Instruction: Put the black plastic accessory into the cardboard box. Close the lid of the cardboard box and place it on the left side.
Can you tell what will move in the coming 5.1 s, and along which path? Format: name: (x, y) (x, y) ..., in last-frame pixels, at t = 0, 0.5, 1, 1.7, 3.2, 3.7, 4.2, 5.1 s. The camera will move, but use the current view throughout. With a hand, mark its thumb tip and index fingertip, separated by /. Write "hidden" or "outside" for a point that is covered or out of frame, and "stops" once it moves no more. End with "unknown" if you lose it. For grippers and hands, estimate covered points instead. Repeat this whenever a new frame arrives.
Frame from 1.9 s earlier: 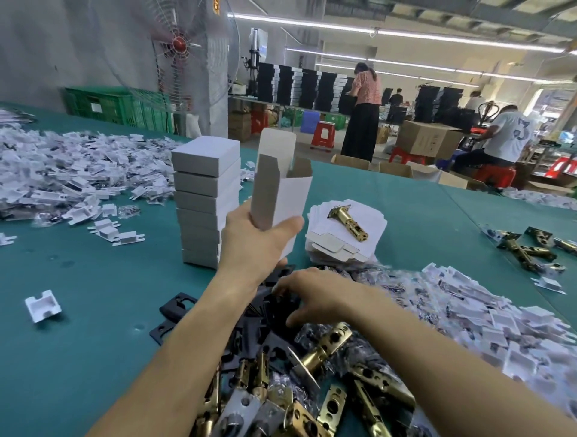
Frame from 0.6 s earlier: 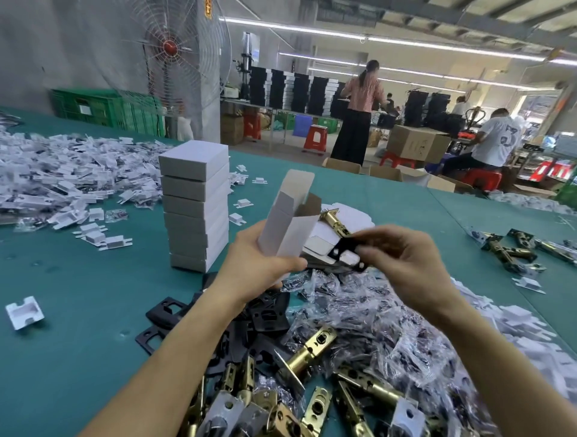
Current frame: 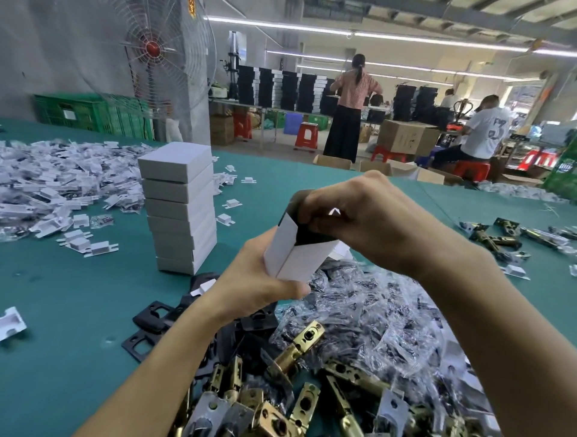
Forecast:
white cardboard box: (298, 250) (304, 257) (284, 234) (309, 260) (304, 255) (320, 296) (326, 300) (323, 308)
small clear bag of screws: hidden hidden (374, 320) (322, 219) hidden hidden hidden hidden
left hand: (309, 287)/(312, 250) (315, 292)/(319, 255) (302, 254)/(297, 243) (316, 292)/(317, 275) (314, 265)/(321, 253) (332, 313)/(338, 290) (328, 281)/(320, 249) (335, 291)/(323, 268)
right hand: (306, 224)/(293, 223) (305, 236)/(299, 228) (362, 327)/(364, 307) (337, 202)/(328, 195) (350, 246)/(352, 211) (337, 291)/(328, 268) (347, 286)/(332, 267) (347, 275)/(346, 261)

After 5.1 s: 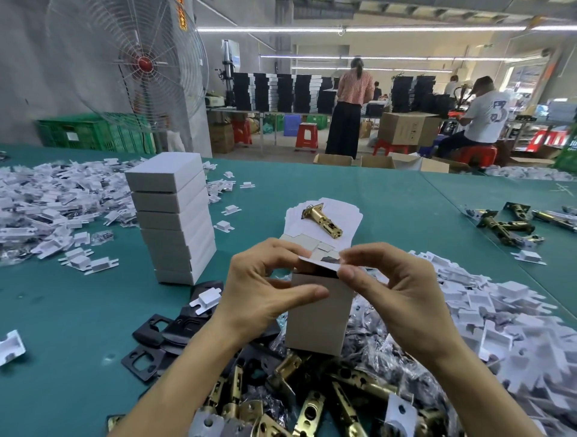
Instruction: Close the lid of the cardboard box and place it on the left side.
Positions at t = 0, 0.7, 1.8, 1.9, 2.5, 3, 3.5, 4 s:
white cardboard box: (319, 311) (318, 313) (317, 310) (317, 309) (316, 307) (316, 307) (313, 310) (322, 288)
left hand: (331, 293)/(317, 270) (307, 266)/(305, 260) (319, 292)/(306, 255) (321, 290)/(301, 251) (312, 274)/(295, 259) (311, 276)/(293, 267) (315, 284)/(300, 273) (324, 283)/(315, 231)
right hand: (341, 275)/(340, 260) (336, 278)/(337, 269) (339, 282)/(325, 264) (337, 282)/(324, 263) (342, 281)/(332, 264) (340, 279)/(316, 260) (334, 281)/(311, 268) (344, 273)/(344, 253)

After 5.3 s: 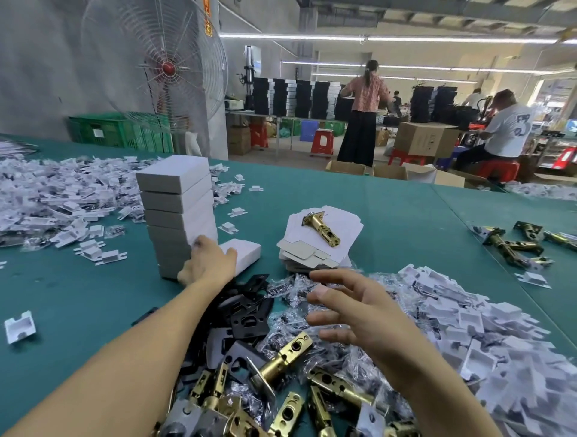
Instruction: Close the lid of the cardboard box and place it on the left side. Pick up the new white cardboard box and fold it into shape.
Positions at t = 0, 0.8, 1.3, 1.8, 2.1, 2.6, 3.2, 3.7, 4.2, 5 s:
white cardboard box: (239, 255) (244, 251) (235, 245) (240, 250) (247, 249) (243, 252) (220, 258) stops
white cardboard box: (322, 236) (322, 236) (322, 236) (322, 236) (322, 236) (322, 236) (322, 236) (318, 231) (320, 229) (351, 209)
golden lock latch: (322, 229) (322, 229) (322, 229) (322, 229) (322, 229) (322, 229) (322, 229) (320, 226) (354, 214) (310, 214)
left hand: (228, 249)/(200, 246) (246, 255)/(248, 246) (244, 254)/(247, 248) (244, 262)/(243, 241) (256, 257)/(245, 237) (249, 260)/(246, 236) (305, 235)/(296, 224) (315, 249)/(301, 244) (287, 237)/(298, 235) (326, 267)/(327, 233)
right hand: (313, 289)/(309, 277) (309, 298)/(301, 288) (308, 298)/(300, 289) (307, 298)/(299, 289) (310, 297)/(302, 289) (311, 301)/(302, 292) (314, 295)/(306, 292) (324, 236)/(335, 239) (354, 223)/(352, 238) (350, 205)/(342, 208)

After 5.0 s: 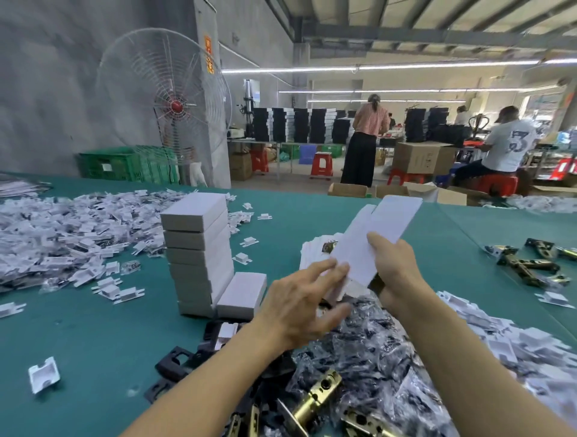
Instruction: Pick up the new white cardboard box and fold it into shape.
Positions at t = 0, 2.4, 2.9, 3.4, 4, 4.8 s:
white cardboard box: (371, 241) (297, 341) (324, 341) (327, 336) (327, 352) (330, 345)
right hand: (368, 235)/(360, 239) (326, 298)/(322, 269) (350, 280)/(344, 284) (364, 277)/(341, 295) (356, 289)/(364, 290) (346, 304)/(343, 292)

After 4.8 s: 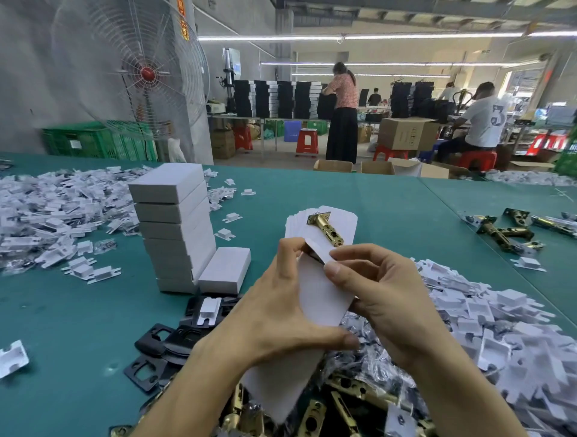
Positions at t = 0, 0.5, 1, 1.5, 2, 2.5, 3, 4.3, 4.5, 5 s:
white cardboard box: (311, 306) (310, 283) (311, 284) (313, 287) (303, 282) (306, 290) (290, 279) (277, 262) (282, 254) (263, 239)
left hand: (354, 339)/(315, 251) (342, 311)/(316, 234) (335, 312)/(317, 229) (335, 316)/(325, 226) (335, 304)/(310, 222) (333, 318)/(321, 239) (333, 280)/(310, 242) (282, 223)/(311, 244) (311, 244)/(316, 235) (285, 244)/(283, 228)
right hand: (330, 270)/(328, 258) (335, 259)/(332, 249) (326, 273)/(329, 268) (330, 278)/(330, 273) (339, 277)/(327, 253) (337, 277)/(325, 261) (310, 283)/(305, 255) (283, 315)/(296, 278) (300, 283)/(303, 243) (310, 346)/(291, 320)

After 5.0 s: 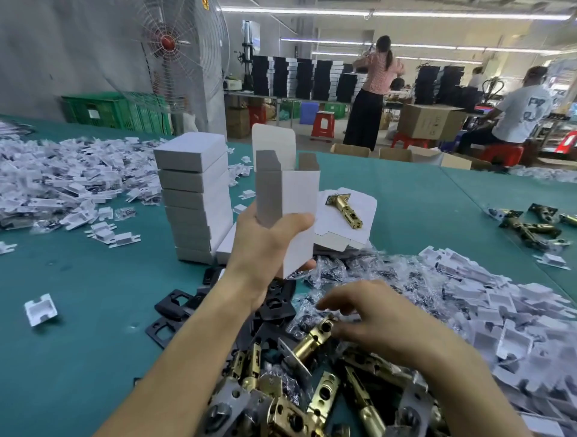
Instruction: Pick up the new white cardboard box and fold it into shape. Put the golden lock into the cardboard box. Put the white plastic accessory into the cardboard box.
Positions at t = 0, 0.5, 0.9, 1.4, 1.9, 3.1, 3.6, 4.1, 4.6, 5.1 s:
white cardboard box: (288, 212) (295, 213) (266, 214) (311, 248) (319, 250) (283, 205) (303, 221) (309, 224) stops
golden lock latch: (311, 341) (309, 343) (316, 338) (359, 191) (331, 210) hidden hidden hidden hidden hidden
white plastic accessory: hidden hidden hidden hidden hidden hidden (459, 269) (351, 172) (352, 187) (335, 193)
left hand: (312, 218)/(309, 202) (317, 246)/(312, 226) (288, 217)/(284, 211) (323, 272)/(323, 250) (329, 283)/(331, 256) (318, 237)/(314, 218) (329, 263)/(324, 246) (330, 259)/(326, 251) (332, 264)/(324, 251) (319, 254)/(320, 235)
right hand: (327, 321)/(308, 295) (315, 323)/(308, 312) (322, 345)/(327, 322) (372, 197)/(365, 160) (326, 208)/(317, 191) (480, 294)/(464, 277) (477, 270)/(452, 256) (346, 176)/(346, 133) (352, 158)/(361, 156) (332, 195)/(341, 177)

